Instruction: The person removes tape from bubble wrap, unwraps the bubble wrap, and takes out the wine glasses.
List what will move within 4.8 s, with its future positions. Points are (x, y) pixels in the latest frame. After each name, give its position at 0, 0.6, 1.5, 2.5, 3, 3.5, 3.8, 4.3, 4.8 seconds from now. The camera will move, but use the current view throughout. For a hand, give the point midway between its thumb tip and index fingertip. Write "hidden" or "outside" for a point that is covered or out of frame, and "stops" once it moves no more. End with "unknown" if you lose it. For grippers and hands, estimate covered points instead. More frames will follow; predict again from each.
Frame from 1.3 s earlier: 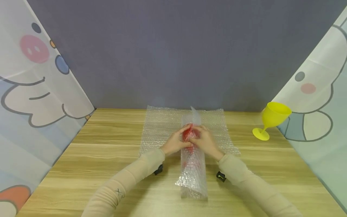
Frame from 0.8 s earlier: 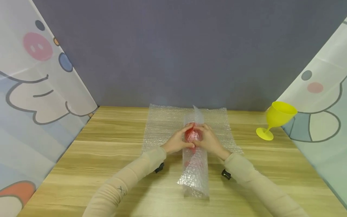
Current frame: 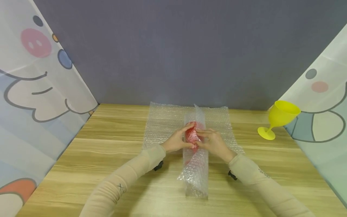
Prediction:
right hand: (196, 140) (198, 140) (199, 141) (201, 139) (203, 138) (203, 138) stops

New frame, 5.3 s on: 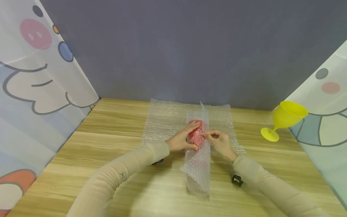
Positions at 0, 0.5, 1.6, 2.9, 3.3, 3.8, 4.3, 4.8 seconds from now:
clear bubble wrap sheet: (198, 153) (198, 153) (197, 153) (197, 152) (198, 152) (201, 152) (207, 153) (209, 153)
right hand: (206, 136) (206, 136) (210, 135) (212, 137) (215, 139) (221, 141) (228, 144) (232, 147)

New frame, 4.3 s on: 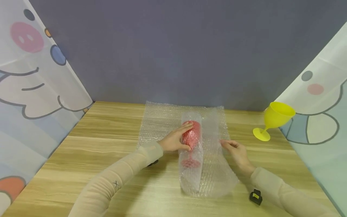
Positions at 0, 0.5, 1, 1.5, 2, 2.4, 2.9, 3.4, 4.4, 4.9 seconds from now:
right hand: (222, 144) (226, 147) (227, 139) (209, 145) (208, 153) (207, 154) stops

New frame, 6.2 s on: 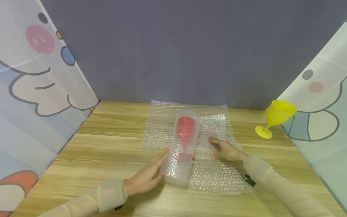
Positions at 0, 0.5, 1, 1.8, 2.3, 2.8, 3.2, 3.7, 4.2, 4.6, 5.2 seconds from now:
clear bubble wrap sheet: (198, 151) (197, 151) (195, 151) (195, 151) (195, 151) (193, 151) (191, 151) (189, 150) (188, 150) stops
left hand: (164, 165) (160, 165) (156, 163) (154, 161) (159, 160) (153, 158) (150, 160) (142, 162) (138, 162) (135, 162) (128, 163)

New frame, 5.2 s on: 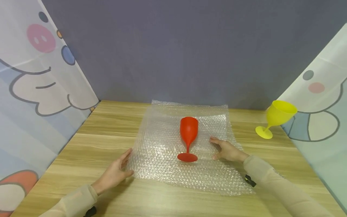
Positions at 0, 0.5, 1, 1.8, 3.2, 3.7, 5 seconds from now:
left hand: (129, 163) (127, 166) (134, 157) (159, 144) unknown

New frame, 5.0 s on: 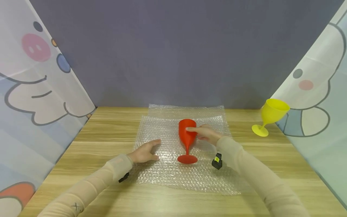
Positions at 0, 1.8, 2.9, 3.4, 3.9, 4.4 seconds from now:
red plastic wine glass: (188, 136) (186, 136) (188, 131) (191, 128) (192, 123) (202, 119)
right hand: (191, 132) (184, 130) (186, 124) (187, 121) (190, 119) (201, 115)

